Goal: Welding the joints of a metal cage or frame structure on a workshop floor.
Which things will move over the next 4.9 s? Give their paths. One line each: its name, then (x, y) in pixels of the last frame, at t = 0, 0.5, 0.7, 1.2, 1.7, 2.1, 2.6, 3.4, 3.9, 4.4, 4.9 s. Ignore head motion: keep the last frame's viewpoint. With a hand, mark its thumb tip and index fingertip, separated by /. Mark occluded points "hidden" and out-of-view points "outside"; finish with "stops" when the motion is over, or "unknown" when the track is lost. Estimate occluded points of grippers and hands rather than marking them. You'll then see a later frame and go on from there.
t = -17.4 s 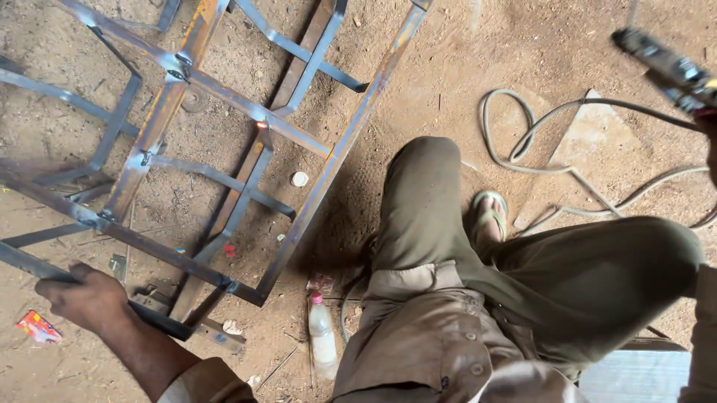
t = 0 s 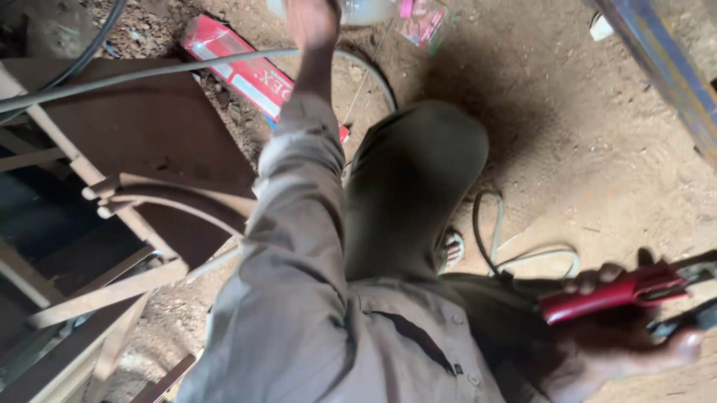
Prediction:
red and blue electrode holder: (661, 293) (631, 315) (685, 351) outside outside hidden hidden hidden hidden hidden hidden
right hand: (692, 352)/(634, 278) (623, 309)/(608, 282) unknown

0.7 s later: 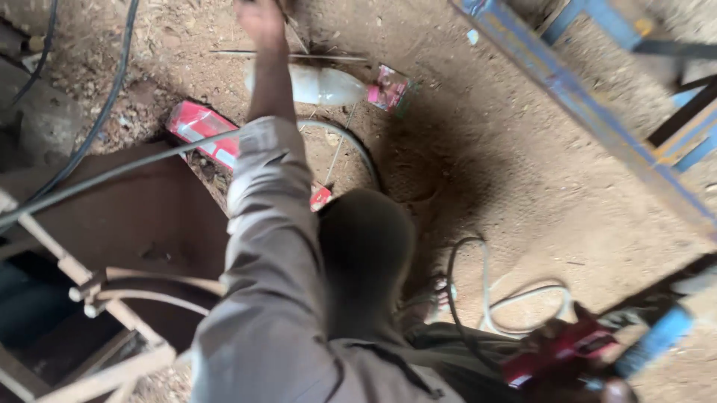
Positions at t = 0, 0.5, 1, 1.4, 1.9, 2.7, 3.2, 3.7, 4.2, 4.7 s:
left hand: outside (519, 169)/(514, 158) outside/(454, 401) outside outside unknown

